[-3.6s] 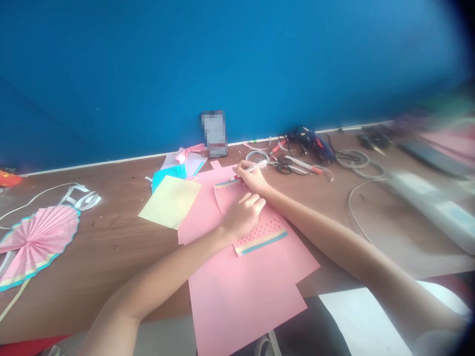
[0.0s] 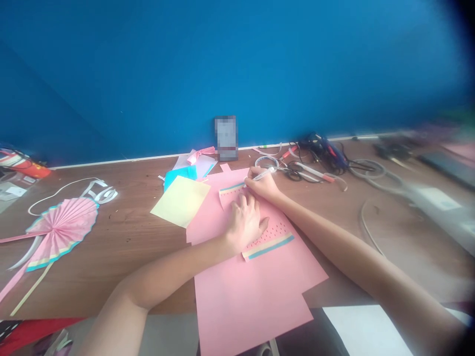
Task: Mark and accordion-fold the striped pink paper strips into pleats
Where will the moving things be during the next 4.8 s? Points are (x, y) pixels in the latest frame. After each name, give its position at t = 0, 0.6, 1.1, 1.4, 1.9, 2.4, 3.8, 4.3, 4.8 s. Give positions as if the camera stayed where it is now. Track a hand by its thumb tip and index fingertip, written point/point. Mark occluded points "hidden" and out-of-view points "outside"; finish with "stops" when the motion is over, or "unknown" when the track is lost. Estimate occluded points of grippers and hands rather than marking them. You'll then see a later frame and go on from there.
white marker pen: (260, 175) (264, 173) (262, 175) (265, 172) (266, 172) (266, 172) (270, 169) stops
left hand: (267, 216)/(254, 201) (265, 217)/(253, 200) (265, 217)/(252, 200) (265, 218)/(256, 195) (267, 216)/(257, 201) (267, 216)/(258, 201) (267, 216)/(262, 197) stops
right hand: (248, 181)/(252, 183) (249, 176)/(256, 179) (249, 180)/(253, 181) (252, 178)/(256, 179) (252, 179)/(256, 180) (253, 178)/(258, 179) (257, 176)/(262, 177) stops

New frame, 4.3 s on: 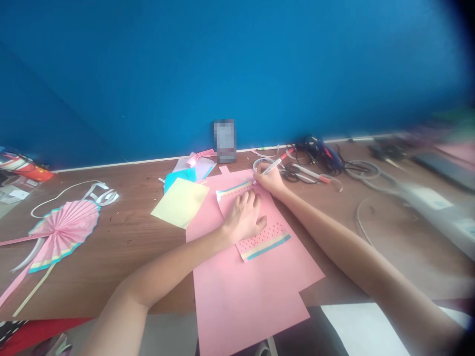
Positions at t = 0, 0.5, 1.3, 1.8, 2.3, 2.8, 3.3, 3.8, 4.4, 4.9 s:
white marker pen: (269, 169) (270, 169) (270, 170) (266, 172) (264, 172) (265, 174) (264, 172) (261, 175) stops
left hand: (265, 217)/(260, 197) (265, 217)/(260, 197) (265, 218)/(259, 204) stops
right hand: (258, 176)/(264, 177) (257, 176)/(263, 177) (257, 177)/(263, 178) (254, 179)/(259, 180) (252, 180)/(257, 180) (252, 180)/(256, 181) (251, 179)/(256, 180) (250, 182)/(253, 183) (249, 181)/(254, 182) (247, 183)/(251, 185)

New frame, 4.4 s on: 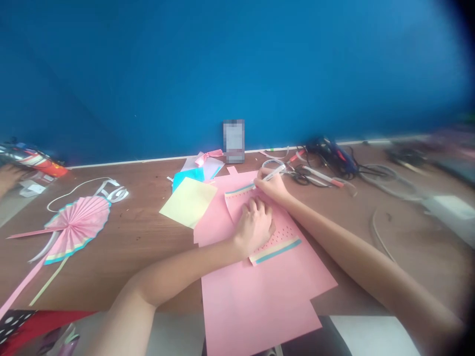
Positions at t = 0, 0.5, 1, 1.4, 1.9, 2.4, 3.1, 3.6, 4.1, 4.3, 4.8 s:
white marker pen: (272, 175) (268, 177) (267, 178) (266, 179) (265, 180) (262, 182) stops
left hand: (272, 218)/(265, 205) (271, 217)/(264, 206) (271, 218)/(263, 205) (271, 218)/(262, 205) (269, 218)/(259, 205) (269, 218)/(252, 204) (273, 217)/(253, 203) (267, 224)/(256, 209) unknown
right hand: (258, 181)/(263, 183) (256, 183)/(260, 185) (253, 182)/(257, 186) (253, 185)/(257, 186) (251, 185)/(255, 188) (249, 187)/(254, 189) (252, 183)/(257, 185) (250, 187)/(255, 189) (248, 182)/(254, 188) (248, 187)/(253, 189) (249, 187)/(254, 189)

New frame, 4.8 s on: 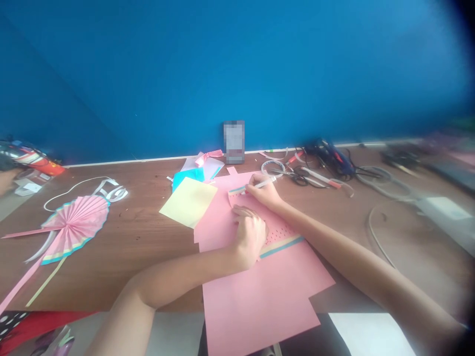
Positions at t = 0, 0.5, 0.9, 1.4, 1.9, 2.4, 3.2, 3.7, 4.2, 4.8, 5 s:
white marker pen: (262, 184) (259, 187) (255, 189) (253, 191) (256, 185) (252, 191) (253, 190) (259, 187) (262, 185) (264, 182) (265, 183)
left hand: (262, 233)/(253, 213) (265, 228)/(251, 213) (262, 222)/(248, 212) (262, 220)/(247, 210) (262, 220)/(248, 209) (262, 219)/(245, 208) (263, 225)/(251, 215) (263, 228)/(251, 214) (263, 220)/(248, 211) (262, 221)/(251, 212) (262, 226)/(253, 214)
right hand: (248, 188)/(254, 190) (244, 190)/(250, 192) (243, 190)/(248, 192) (239, 194)/(245, 195) (241, 187)/(246, 193) (239, 195)/(243, 196) (242, 195)/(245, 197) (246, 192)/(249, 193) (248, 191)/(251, 192) (250, 189)/(253, 191) (252, 189)/(254, 190)

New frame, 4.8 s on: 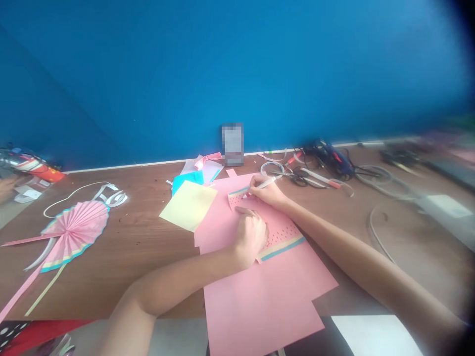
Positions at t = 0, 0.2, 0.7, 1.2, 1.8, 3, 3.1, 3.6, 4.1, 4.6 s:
white marker pen: (264, 184) (265, 184) (266, 183) (268, 183) (269, 183) (275, 180) (275, 180) (274, 181) (277, 180) (277, 180)
left hand: (263, 223)/(252, 214) (263, 228)/(253, 216) (262, 225)/(255, 212) (269, 220)/(255, 216) (270, 220)/(259, 209) (269, 221)/(261, 212) (268, 221)/(261, 210) (267, 221)/(263, 206) (267, 222)/(265, 202) (268, 223)/(265, 202)
right hand: (250, 191)/(253, 192) (252, 191)/(254, 191) (253, 187)/(256, 190) (254, 188)/(258, 189) (258, 187)/(261, 188) (261, 185)/(265, 187) (263, 184)/(266, 186) (262, 185)/(266, 187) (266, 183)/(270, 185) (265, 183)/(269, 186)

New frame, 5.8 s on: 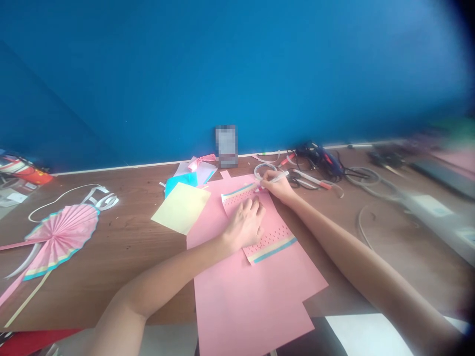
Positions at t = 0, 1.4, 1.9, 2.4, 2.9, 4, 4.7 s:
pink dotted paper with blue and yellow stripes: (258, 218) (258, 218) (258, 217) (255, 215) (252, 210) (262, 210) (246, 208)
white marker pen: (275, 179) (279, 177) (283, 173) (279, 176) (273, 184) (275, 179) (275, 179)
left hand: (259, 225)/(261, 206) (259, 224)/(261, 205) (258, 224)/(262, 205) (255, 217)/(258, 207) (219, 189)/(215, 187) (227, 195)/(227, 191) (216, 189)/(211, 181)
right hand: (262, 183)/(266, 185) (266, 180)/(270, 182) (267, 176)/(275, 178) (267, 169)/(266, 170) (286, 181)/(280, 173) (276, 189)/(266, 183) (268, 199)/(259, 194)

